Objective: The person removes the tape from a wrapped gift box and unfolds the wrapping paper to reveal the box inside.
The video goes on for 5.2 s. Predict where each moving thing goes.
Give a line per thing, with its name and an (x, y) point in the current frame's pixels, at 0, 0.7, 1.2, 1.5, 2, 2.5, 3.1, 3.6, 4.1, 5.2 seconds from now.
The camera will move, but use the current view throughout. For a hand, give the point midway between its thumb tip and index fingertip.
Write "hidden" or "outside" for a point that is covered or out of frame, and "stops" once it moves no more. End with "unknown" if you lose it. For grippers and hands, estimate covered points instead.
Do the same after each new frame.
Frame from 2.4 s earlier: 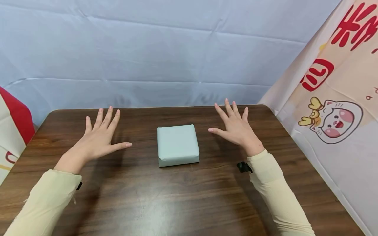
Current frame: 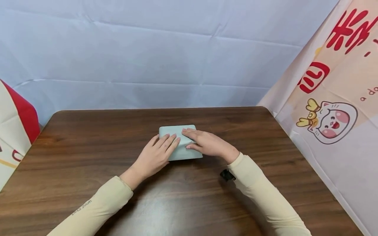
gift box wrapped in mint green paper: (180, 143) (178, 142) (177, 143) (176, 149) stops
left hand: (178, 150) (175, 143) (174, 141) (172, 141) (171, 136) (172, 133) (170, 135) (180, 144) stops
right hand: (188, 140) (188, 146) (188, 140) (188, 139) (187, 135) (187, 131) (187, 132) (187, 141) stops

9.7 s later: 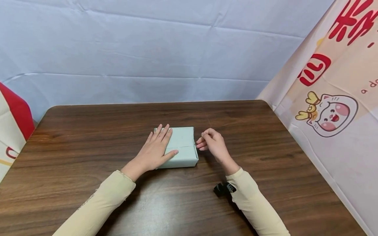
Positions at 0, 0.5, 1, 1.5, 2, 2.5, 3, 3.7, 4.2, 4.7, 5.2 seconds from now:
right hand: (206, 135) (188, 139) (192, 136) (204, 137) (209, 138) (219, 134) (217, 132) (182, 139) (182, 142) (181, 143) unknown

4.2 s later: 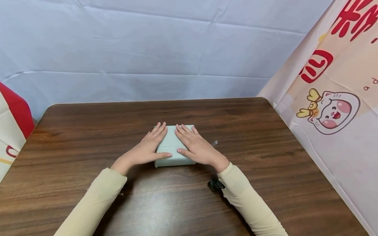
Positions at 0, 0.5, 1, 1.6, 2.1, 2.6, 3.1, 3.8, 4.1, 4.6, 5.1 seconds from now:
left hand: (174, 139) (166, 140) (165, 148) (164, 147) (164, 146) (168, 146) (164, 147) (163, 148) (165, 148) stops

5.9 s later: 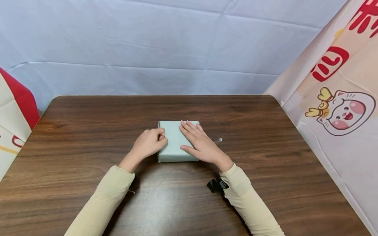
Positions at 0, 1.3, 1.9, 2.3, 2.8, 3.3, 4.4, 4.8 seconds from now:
left hand: (166, 141) (169, 140) (164, 137) (155, 135) (135, 139) (171, 130) (177, 145) (184, 148)

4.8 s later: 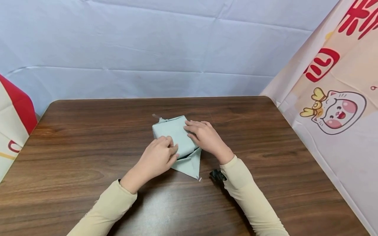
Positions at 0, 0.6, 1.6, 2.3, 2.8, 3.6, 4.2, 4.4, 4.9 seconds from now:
left hand: (182, 151) (179, 136) (178, 133) unknown
right hand: (190, 131) (191, 137) (188, 130) (183, 128) (182, 127) (183, 127) (186, 123) (189, 122) (189, 132)

